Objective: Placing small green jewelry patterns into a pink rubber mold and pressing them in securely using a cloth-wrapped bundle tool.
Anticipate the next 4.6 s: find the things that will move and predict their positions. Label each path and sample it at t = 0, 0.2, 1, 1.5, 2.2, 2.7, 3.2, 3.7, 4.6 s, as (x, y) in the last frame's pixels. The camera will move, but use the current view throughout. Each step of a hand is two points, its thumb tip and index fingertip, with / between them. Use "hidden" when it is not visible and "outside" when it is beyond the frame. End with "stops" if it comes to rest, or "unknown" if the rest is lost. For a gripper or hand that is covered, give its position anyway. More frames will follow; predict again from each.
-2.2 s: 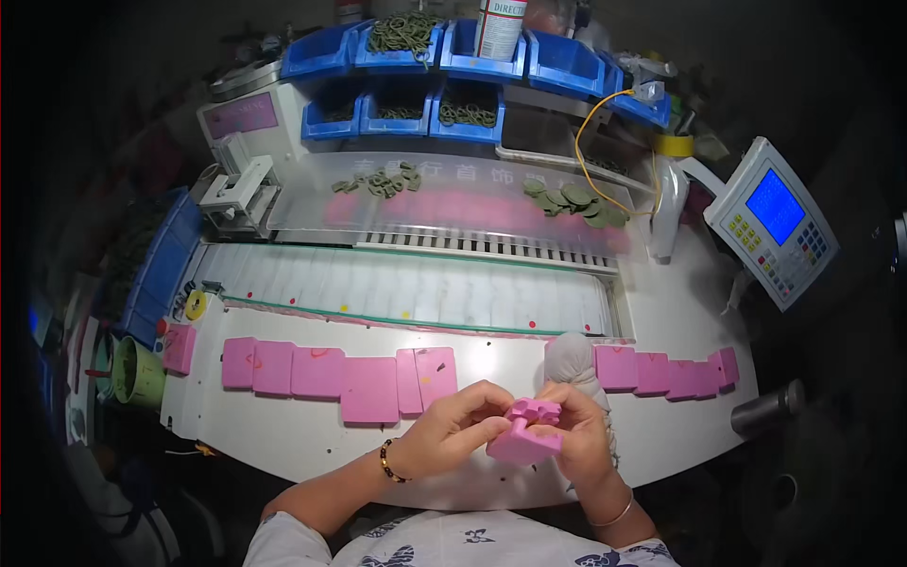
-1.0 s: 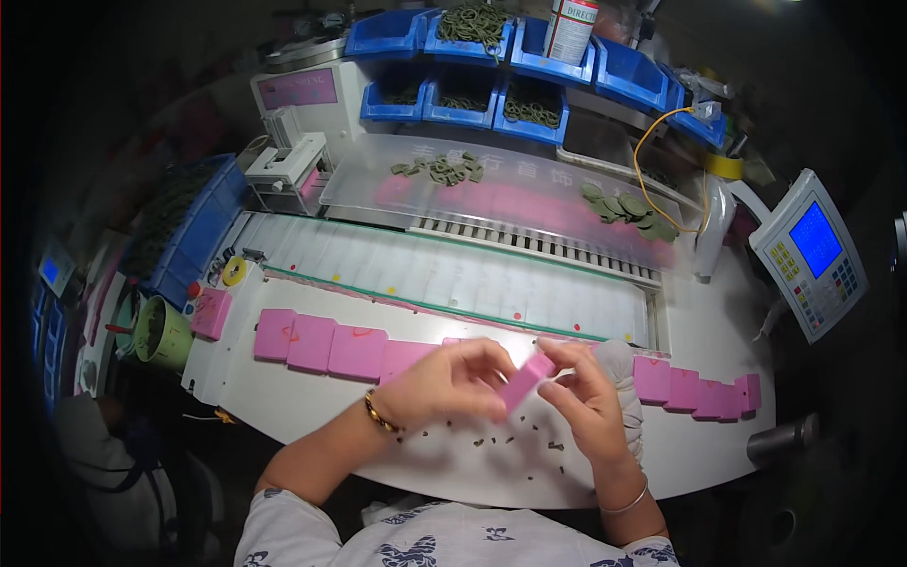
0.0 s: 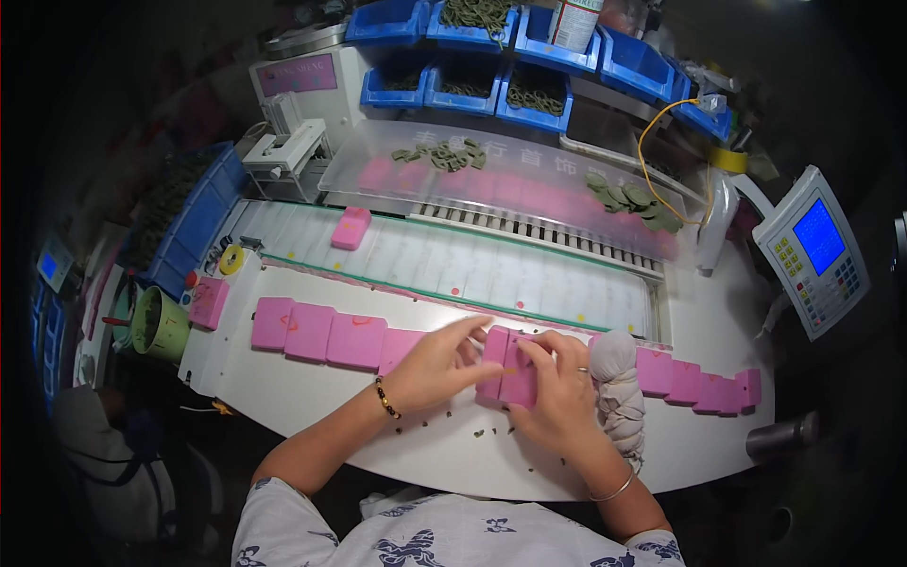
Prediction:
large pink rubber mold: (507, 369) (534, 366) (575, 374) (588, 374) (579, 400) (545, 391) (546, 357) (517, 367) (512, 407)
thin dark rubber band: (505, 367) (522, 363) (567, 362) (580, 367) (549, 353) (530, 343) hidden hidden hidden
round green jewelry pattern: hidden hidden hidden hidden hidden hidden (513, 334) (513, 350) (555, 369)
left hand: (497, 366)/(487, 324) (511, 384)/(518, 350) (550, 396)/(543, 389) (567, 401)/(561, 369) (517, 347)/(550, 346) (537, 440)/(550, 330) (501, 329)/(512, 287) (491, 305)/(515, 322) (518, 341)/(508, 350)
right hand: (519, 398)/(527, 340) (525, 409)/(566, 333) (558, 389)/(571, 326) (604, 373)/(590, 327) (634, 395)/(572, 340) (513, 439)/(545, 346) (548, 405)/(610, 321) (558, 401)/(579, 360) (590, 351)/(602, 343)

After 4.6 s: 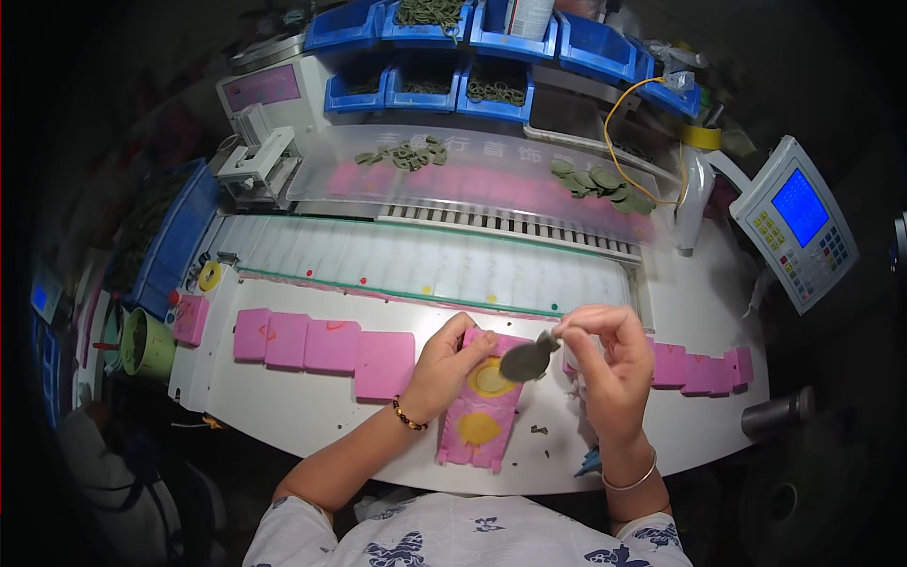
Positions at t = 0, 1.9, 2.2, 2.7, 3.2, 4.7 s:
large pink rubber mold: (483, 403) (491, 420) (491, 420) (491, 420) (491, 420) (491, 402)
cloth-wrapped bundle tool: (584, 411) (584, 411) (584, 411) (584, 411) (584, 411) (599, 379)
thin dark rubber band: hidden (483, 349) (478, 346) (485, 325) hidden (445, 422)
round green jewelry pattern: (524, 361) (521, 369) (524, 357) (536, 334) (527, 345) hidden
left hand: (491, 336)/(482, 345) (510, 369)/(514, 368) (511, 367)/(525, 354) (496, 334)/(509, 329) (501, 338)/(506, 351) (464, 486)/(467, 443)
right hand: (560, 342)/(571, 333) (537, 361)/(530, 356) (540, 361)/(534, 358) (558, 349)/(564, 344) (554, 356)/(556, 353) (586, 398)/(619, 329)

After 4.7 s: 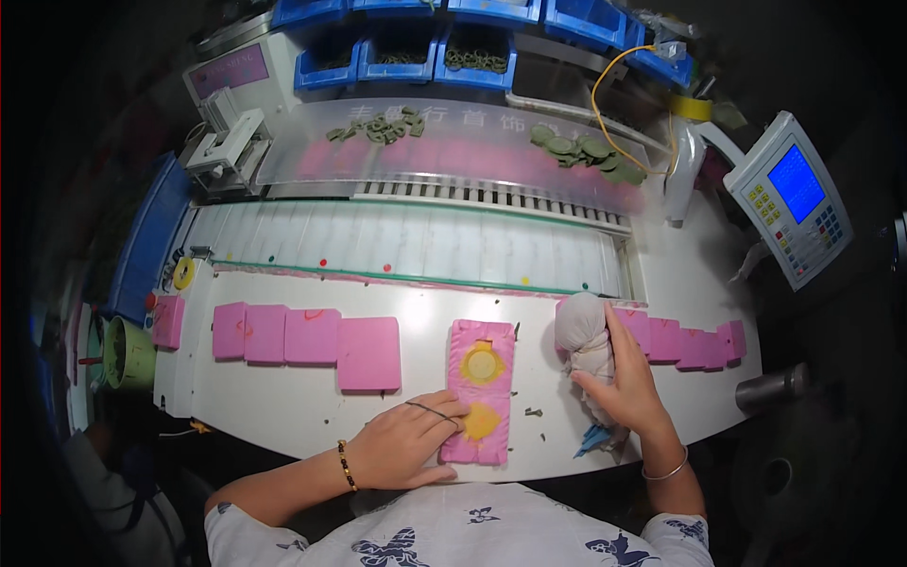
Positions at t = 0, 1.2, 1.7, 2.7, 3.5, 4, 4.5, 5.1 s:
large pink rubber mold: (479, 393) (472, 396) (475, 392) (464, 362) (492, 389) (471, 388) (470, 343) (495, 344)
cloth-wrapped bundle tool: (590, 359) (501, 377) (519, 428) (609, 362) stops
thin dark rubber band: (432, 411) (435, 421) (435, 431) (417, 314) (446, 381) (381, 367) (370, 319) (407, 340)
left hand: (457, 475)/(457, 432) (462, 463)/(463, 428) (463, 464)/(458, 444) (463, 366)/(442, 313) (468, 404)/(486, 377) (432, 405)/(413, 382) (403, 350)/(397, 329) (434, 362)/(439, 346)
right hand: (576, 378)/(608, 305) (509, 393)/(475, 365) (541, 448)/(502, 426) (532, 379)/(541, 316) (514, 366)/(500, 367) (541, 342)/(528, 337) (561, 352)/(568, 331) (566, 372)/(566, 349)

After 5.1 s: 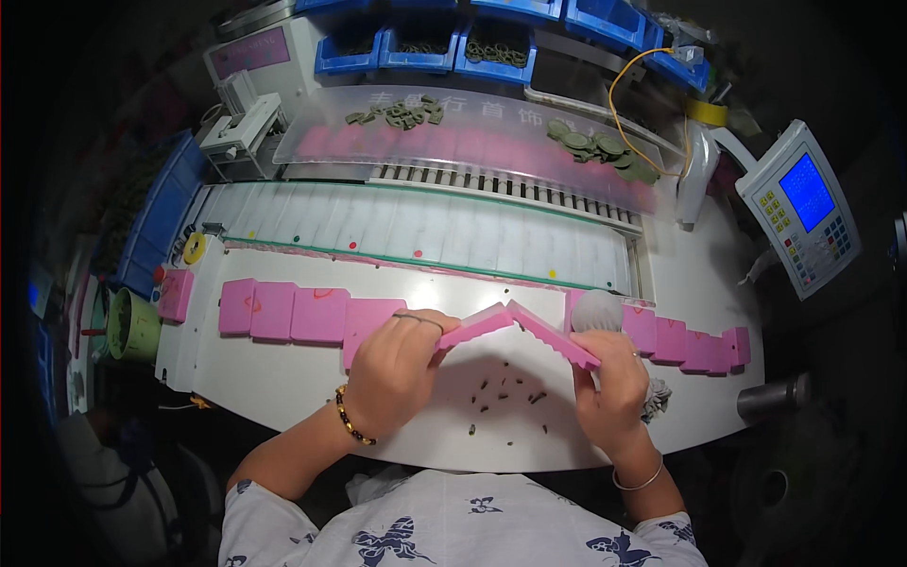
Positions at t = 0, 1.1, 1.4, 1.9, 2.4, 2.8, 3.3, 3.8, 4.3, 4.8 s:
large pink rubber mold: (510, 320) (527, 344) (519, 365) (543, 327) (539, 361) (540, 342) (545, 422) (350, 207) (383, 191) (440, 170)
thin dark rubber band: (418, 320) (439, 306) (458, 315) (447, 302) (523, 356) (532, 345) (563, 428) (359, 210) (367, 199) (329, 198)
left hand: (444, 345)/(450, 328) (487, 364)/(483, 324) (492, 377)/(489, 342) (459, 325)/(479, 282) (494, 389)/(527, 347) (480, 363)/(482, 320) (485, 475)/(528, 391) (371, 237)/(337, 212) (381, 223)/(344, 204) (381, 343)/(374, 266)
right hand: (576, 364)/(577, 339) (531, 371)/(541, 326) (531, 383)/(533, 349) (549, 345)/(557, 321) (543, 380)/(548, 347) (555, 356)/(554, 317) (558, 415)/(545, 383) (625, 325)/(645, 276) (636, 324)/(653, 283) (776, 283)/(793, 277)

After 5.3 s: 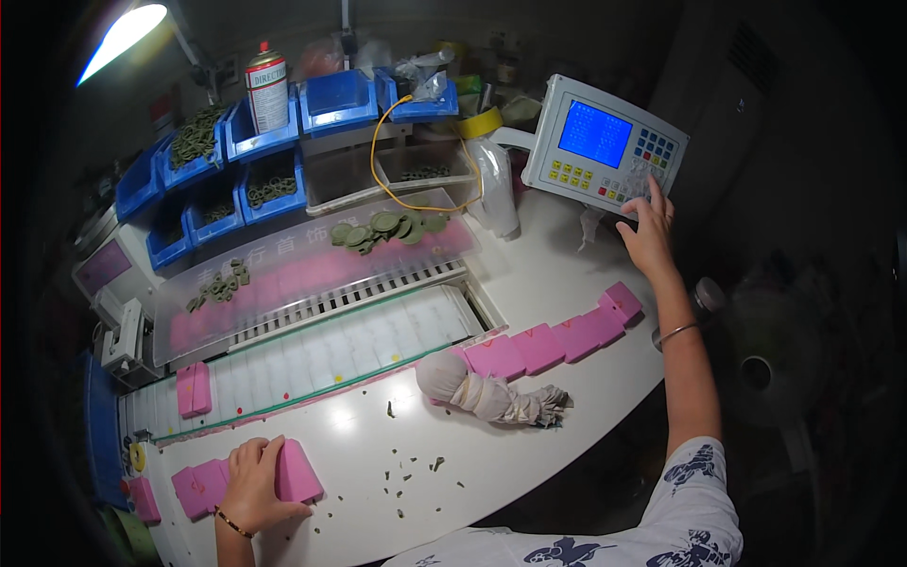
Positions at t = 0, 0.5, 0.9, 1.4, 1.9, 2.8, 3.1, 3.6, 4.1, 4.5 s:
large pink rubber mold: (292, 472) (292, 472) (292, 471) (301, 476) (412, 472) (362, 428) (374, 427) (369, 476) stops
round green jewelry pattern: hidden hidden hidden hidden hidden (382, 416) (369, 421) (357, 461) stops
right hand: (620, 227)/(629, 211) (625, 219)/(634, 208) (630, 215)/(637, 210) (581, 242)/(592, 218) (417, 496)/(373, 410) (408, 445)/(396, 363) (406, 415)/(387, 372) (382, 486)/(347, 420) (380, 453)/(369, 436) (386, 449)/(381, 441)

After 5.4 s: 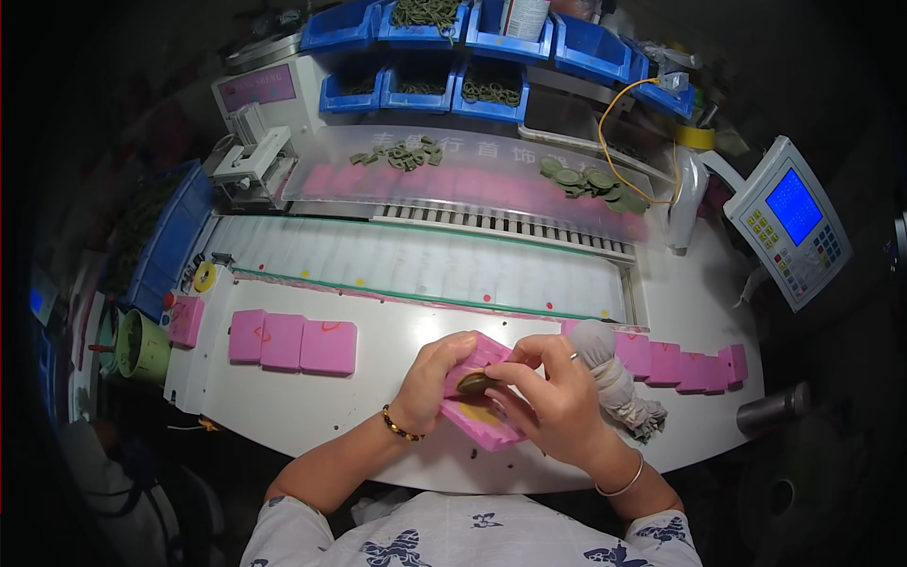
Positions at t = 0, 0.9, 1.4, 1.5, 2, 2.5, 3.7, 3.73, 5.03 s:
large pink rubber mold: (480, 397) (486, 429) (478, 424) (472, 420) (471, 377) (502, 353) (477, 379) (479, 382) (469, 345)
cloth-wrapped bundle tool: (611, 378) (611, 378) (611, 378) (611, 378) (611, 378) (611, 378) (604, 366) (612, 360) (539, 376)
round green jewelry pattern: (475, 384) (531, 354) (589, 181) (573, 176) hidden hidden hidden hidden hidden
left hand: (466, 339)/(490, 353) (500, 368)/(507, 381) (488, 366)/(492, 384) (481, 364)/(486, 382) (457, 324)/(490, 347) (467, 305)/(521, 320) (447, 311)/(505, 338) (453, 313)/(509, 340) (429, 295)/(485, 302)
right hand: (496, 393)/(498, 372) (557, 388)/(553, 380) (601, 188)/(610, 180) (585, 178)/(593, 169) (548, 398)/(536, 364) (529, 407)/(501, 376) (573, 404)/(588, 349) (577, 399)/(599, 349) (559, 409)/(536, 358)

